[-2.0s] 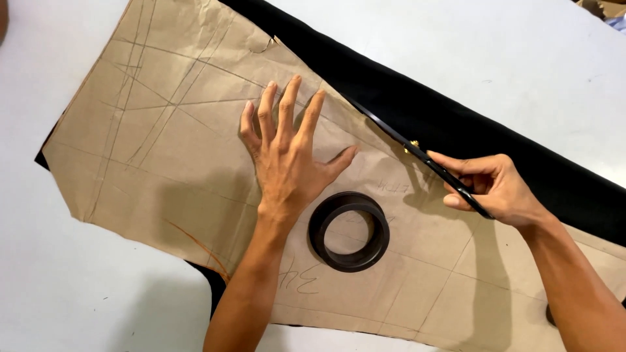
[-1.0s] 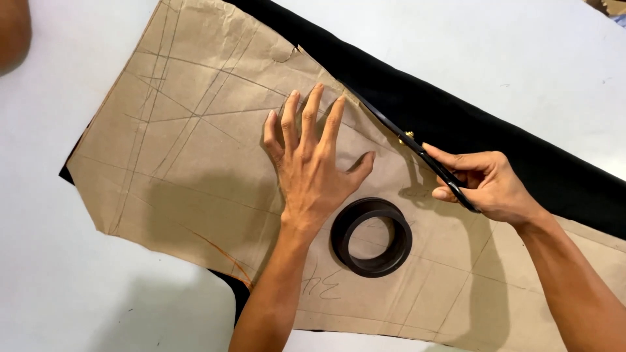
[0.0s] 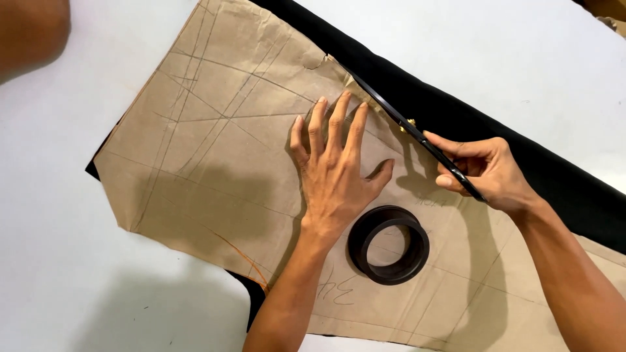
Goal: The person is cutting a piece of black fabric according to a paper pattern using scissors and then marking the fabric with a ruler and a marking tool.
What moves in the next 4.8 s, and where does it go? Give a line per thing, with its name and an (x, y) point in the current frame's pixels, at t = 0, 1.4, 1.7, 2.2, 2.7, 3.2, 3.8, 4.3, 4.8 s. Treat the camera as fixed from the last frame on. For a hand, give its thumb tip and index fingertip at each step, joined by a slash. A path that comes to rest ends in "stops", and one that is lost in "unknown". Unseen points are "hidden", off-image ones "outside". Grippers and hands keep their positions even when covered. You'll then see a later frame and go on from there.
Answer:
black tailor's scissors: (415, 133) (392, 99) (390, 97) (391, 100) (387, 101) (384, 97) (384, 94) stops
left hand: (391, 160)/(365, 104) (387, 160)/(359, 103) (387, 160)/(359, 103) (304, 79)/(285, 44) (285, 71)/(272, 32) (257, 36)/(242, 13) (232, 15)/outside outside outside
right hand: (438, 182)/(427, 137) (423, 146)/(405, 103) (419, 146)/(403, 101) (416, 143)/(404, 100) (419, 142)/(403, 99) (419, 142)/(404, 99) (414, 139)/(396, 98) stops

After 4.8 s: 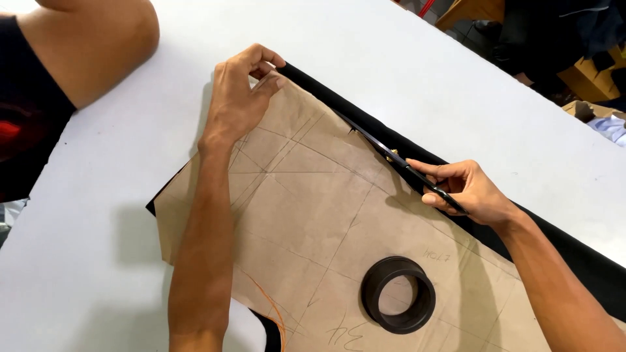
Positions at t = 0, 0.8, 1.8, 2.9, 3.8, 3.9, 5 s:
black tailor's scissors: (398, 160) (399, 160) (397, 160) (399, 159) (388, 147) (384, 144) (367, 132)
left hand: (284, 81)/(283, 71) (302, 95)/(301, 85) (303, 116)/(301, 106) (314, 132)/(300, 103) stops
right hand: (423, 200)/(407, 162) (424, 199)/(408, 162) (424, 200)/(412, 163) (428, 197)/(408, 161) (418, 186)/(399, 151) (413, 184)/(395, 150) (395, 170)/(377, 136)

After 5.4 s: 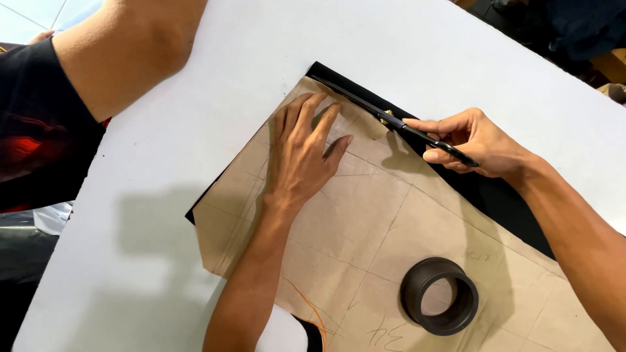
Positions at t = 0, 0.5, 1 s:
black tailor's scissors: (394, 121) (390, 114) (421, 126)
right hand: (426, 159)/(403, 126) (420, 154)/(398, 120) (434, 191)/(435, 144)

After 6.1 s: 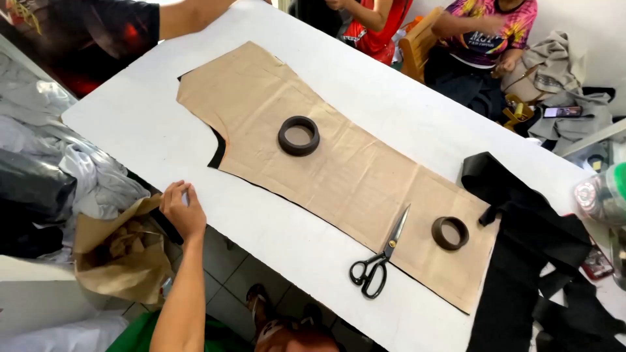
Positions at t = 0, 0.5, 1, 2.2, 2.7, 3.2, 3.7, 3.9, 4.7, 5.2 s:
yellow ruler: hidden hidden (451, 271) (214, 94) (224, 62) (230, 65) (230, 69) (230, 69) (239, 79) (238, 78)
orange tailor's chalk: hidden hidden hidden (165, 123) (165, 82) (180, 87) hidden hidden hidden hidden
left hand: (189, 185)/(188, 185) (188, 189)/(188, 190) (230, 228)/(239, 230) (182, 123)/(190, 124) (179, 86)/(186, 91) (192, 89)/(193, 95) (182, 84)/(181, 90) (183, 85)/(184, 89) (182, 90)/(186, 88) (183, 92)/(187, 89)

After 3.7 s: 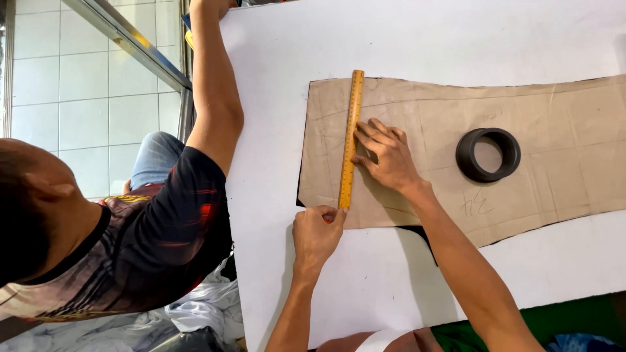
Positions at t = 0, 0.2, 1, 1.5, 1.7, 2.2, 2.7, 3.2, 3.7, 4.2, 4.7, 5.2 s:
orange tailor's chalk: hidden hidden hidden hidden (323, 218) (300, 156) (333, 165) (341, 151) (335, 117) (340, 106) (337, 140) (330, 139)
left hand: (341, 211)/(339, 215) (340, 210)/(335, 210) (341, 215)/(332, 205) (342, 214)/(332, 205) (344, 209)/(334, 203) (308, 150)/(305, 153) (339, 141)/(337, 144) (346, 130)/(346, 136) (335, 120)/(331, 107) (341, 107)/(338, 95) (339, 141)/(336, 127) (289, 144)/(295, 146)
right hand: (352, 158)/(353, 133) (349, 162)/(353, 130) (351, 164)/(353, 132) (348, 164)/(351, 132) (347, 165)/(351, 132) (348, 162)/(351, 131) (350, 163)/(351, 112) (351, 162)/(360, 139) stops

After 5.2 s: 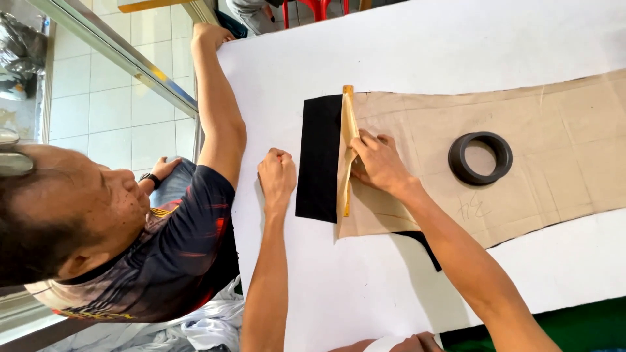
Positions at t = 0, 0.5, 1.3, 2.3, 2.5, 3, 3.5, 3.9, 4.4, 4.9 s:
orange tailor's chalk: (322, 153) (315, 153) (341, 161) (327, 117) (328, 117) (331, 146) (324, 186) (296, 177) hidden hidden
black fabric trouser panel: (319, 159) (332, 161) (346, 176) (352, 167) (353, 166) (351, 170) (350, 171) (326, 162) (301, 154) (301, 154)
left hand: (284, 159)/(290, 160) (325, 147)/(319, 149) (355, 156)/(355, 153) (327, 119)/(327, 111) (330, 120)/(329, 111) (332, 146)/(328, 135) (324, 186)/(324, 174) (311, 163)/(309, 176) (293, 164)/(291, 172) (309, 167)/(297, 166)
right hand: (349, 173)/(353, 151) (351, 169)/(353, 153) (360, 170)/(351, 151) (372, 170)/(356, 148) (371, 170)/(355, 148) (367, 170)/(354, 149) (366, 168)/(354, 148) (350, 169)/(353, 112) (339, 175)/(342, 137) (341, 173)/(342, 141)

